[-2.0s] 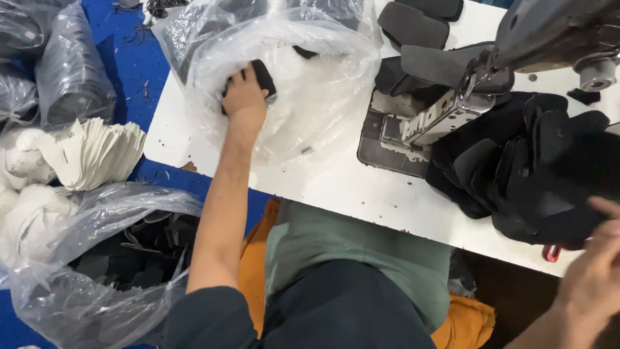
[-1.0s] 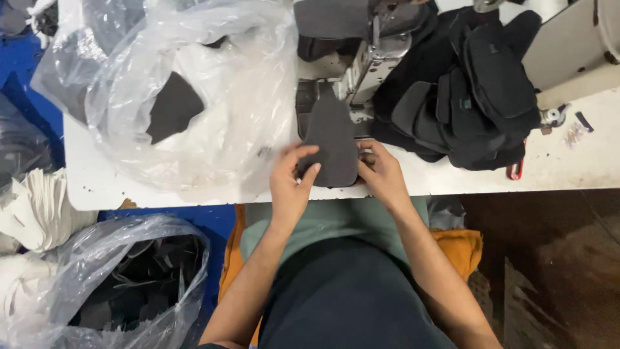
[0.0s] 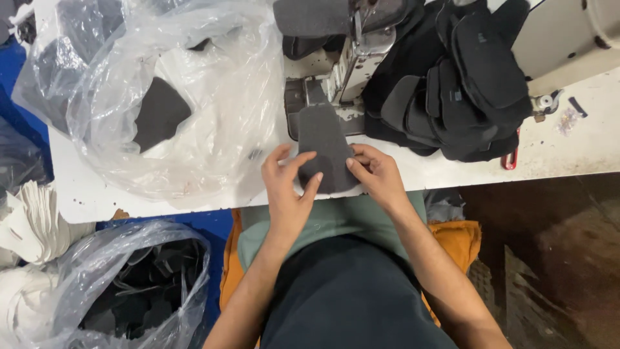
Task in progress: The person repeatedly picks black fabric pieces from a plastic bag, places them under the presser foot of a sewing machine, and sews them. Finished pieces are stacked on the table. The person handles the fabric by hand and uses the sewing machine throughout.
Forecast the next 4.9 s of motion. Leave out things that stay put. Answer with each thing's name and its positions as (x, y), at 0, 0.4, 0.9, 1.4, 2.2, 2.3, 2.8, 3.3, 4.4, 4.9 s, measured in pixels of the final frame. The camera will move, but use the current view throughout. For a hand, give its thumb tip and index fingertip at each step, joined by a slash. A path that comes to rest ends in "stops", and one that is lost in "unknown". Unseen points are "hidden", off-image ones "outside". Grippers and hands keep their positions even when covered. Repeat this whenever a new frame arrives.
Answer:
dark gray foam-backed fabric piece: (324, 148) (331, 85) (330, 32) (334, 34) (306, 35) (306, 48) (303, 39) (299, 22) (336, 36) (326, 24)
left hand: (316, 174)/(311, 157) (342, 128)/(340, 88) (329, 73)/(332, 29) (331, 75)/(339, 33) (332, 72)/(317, 29) (332, 87)/(317, 47) (345, 73)/(328, 31) (346, 58)/(322, 13) (387, 110)/(353, 53) (341, 110)/(317, 87)
right hand: (349, 162)/(344, 152) (371, 99)/(387, 47) (431, 59)/(430, 45) outside outside outside outside outside outside (457, 20)/(442, 4)

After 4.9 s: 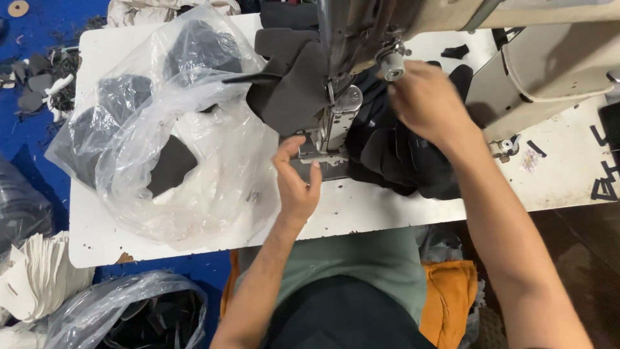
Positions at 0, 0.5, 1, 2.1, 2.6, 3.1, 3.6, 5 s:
clear plastic bag of fabric pieces: (170, 128) (158, 118) (159, 133) (161, 140) stops
dark gray foam-backed fabric piece: (171, 165) (171, 165) (171, 165) (260, 188) (251, 193) (235, 173) (233, 187) (296, 185)
black shoe tongue piece with logo: (441, 120) (441, 120) (441, 120) (441, 120) (423, 114) (425, 114) (384, 159) hidden
left hand: (315, 158)/(293, 141) (309, 120)/(300, 93) (242, 187)/(228, 169) (249, 181)/(224, 164) (251, 186)/(241, 176) (242, 186)/(244, 178) (245, 205)/(243, 191) (297, 218)/(291, 197)
right hand: (398, 89)/(386, 78) (356, 84)/(346, 74) (365, 89)/(356, 86) (451, 139)/(454, 124) (414, 113)/(427, 102) (440, 104)/(441, 96) (394, 195)/(398, 184) (337, 206)/(336, 196)

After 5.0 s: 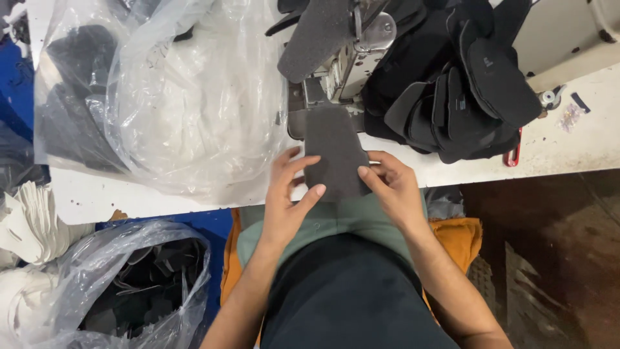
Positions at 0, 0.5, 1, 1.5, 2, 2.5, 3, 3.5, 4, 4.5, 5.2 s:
dark gray foam-backed fabric piece: (334, 153) (336, 76) (330, 22) (338, 26) outside (318, 63) (305, 31) (329, 88) (336, 67) outside (312, 25)
left hand: (319, 184)/(313, 160) (347, 110)/(339, 64) (327, 71)/(335, 37) (331, 72)/(340, 38) (330, 47)/(329, 7) (348, 96)/(336, 56) (346, 63)/(329, 22) (382, 147)/(342, 91) (406, 133)/(365, 74) (337, 35)/outside (188, 89)/(168, 60)
right hand: (361, 170)/(359, 158) (378, 82)/(407, 18) (533, 43)/outside outside outside outside outside outside outside outside (485, 102)/(497, 90)

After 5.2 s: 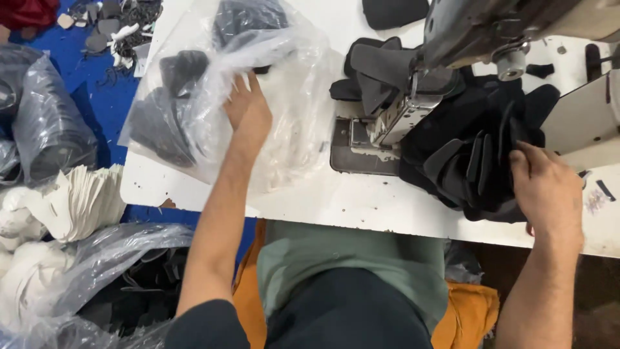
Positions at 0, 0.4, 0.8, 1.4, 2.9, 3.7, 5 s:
dark gray foam-backed fabric piece: hidden (263, 50) (287, 105) (287, 114) (367, 185) (365, 178) (371, 177)
dark gray foam-backed fabric piece: hidden hidden hidden hidden (295, 156) (281, 96) (281, 96)
black shoe tongue piece with logo: (523, 143) (562, 149) (522, 180) (369, 183) (390, 176) (388, 176) hidden
left hand: (259, 103)/(251, 78) (259, 61)/(256, 49) (295, 135)/(292, 128) (278, 133)/(283, 124) (299, 184)/(301, 153) (353, 189)/(339, 154) (360, 193)/(362, 177)
right hand: (516, 160)/(527, 153) (576, 183)/(577, 175) (556, 224)/(554, 203) (384, 201)/(390, 183) (387, 198)/(391, 185) (385, 196)/(386, 189) (386, 198)/(381, 187)

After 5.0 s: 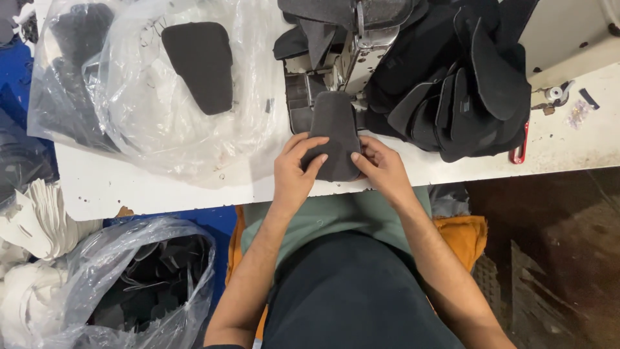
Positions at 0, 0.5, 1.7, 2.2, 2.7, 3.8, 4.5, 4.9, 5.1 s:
dark gray foam-backed fabric piece: (333, 136) (333, 140) (319, 15) outside (288, 36) (298, 45) (323, 70) (330, 83) (326, 77)
left hand: (324, 157)/(322, 139) (327, 164)/(327, 143) (319, 57)/(325, 18) (317, 34)/outside (316, 77)/(300, 34) (355, 109)/(312, 50) (394, 147)/(347, 80) (397, 165)/(356, 98) (397, 151)/(356, 86)
right hand: (355, 154)/(349, 143) (360, 159)/(353, 140) outside outside outside outside outside outside outside

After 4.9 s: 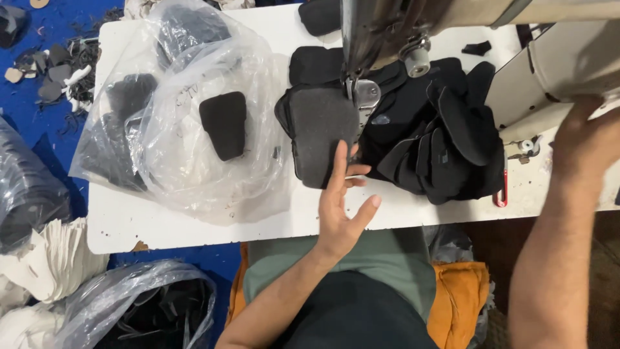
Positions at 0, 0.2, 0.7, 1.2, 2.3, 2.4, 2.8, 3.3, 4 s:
dark gray foam-backed fabric piece: (323, 134) (320, 129) (324, 102) (323, 66) (309, 69) (309, 69) hidden hidden hidden
dark gray foam-backed fabric piece: (224, 123) (224, 123) (224, 123) (224, 123) (295, 175) (297, 182) (315, 217) (325, 181) (326, 183)
black shoe tongue piece with logo: (464, 126) (464, 126) (464, 126) (461, 127) (336, 182) (337, 182) (332, 182) hidden hidden
left hand: (377, 197)/(342, 145) (376, 186)/(341, 136) (371, 154)/(342, 111) (330, 106)/(300, 72) (294, 184)/(279, 169) (290, 194)/(268, 178) (304, 233)/(292, 209) (327, 212)/(322, 196) (319, 214)/(312, 196)
right hand: (590, 102)/(608, 78) (593, 99)/(590, 81) (571, 101)/(617, 86) (452, 150)/(479, 118) (347, 199)/(344, 186) (348, 201)/(346, 187) (354, 202)/(349, 187) (353, 200)/(346, 189) (347, 201)/(345, 192)

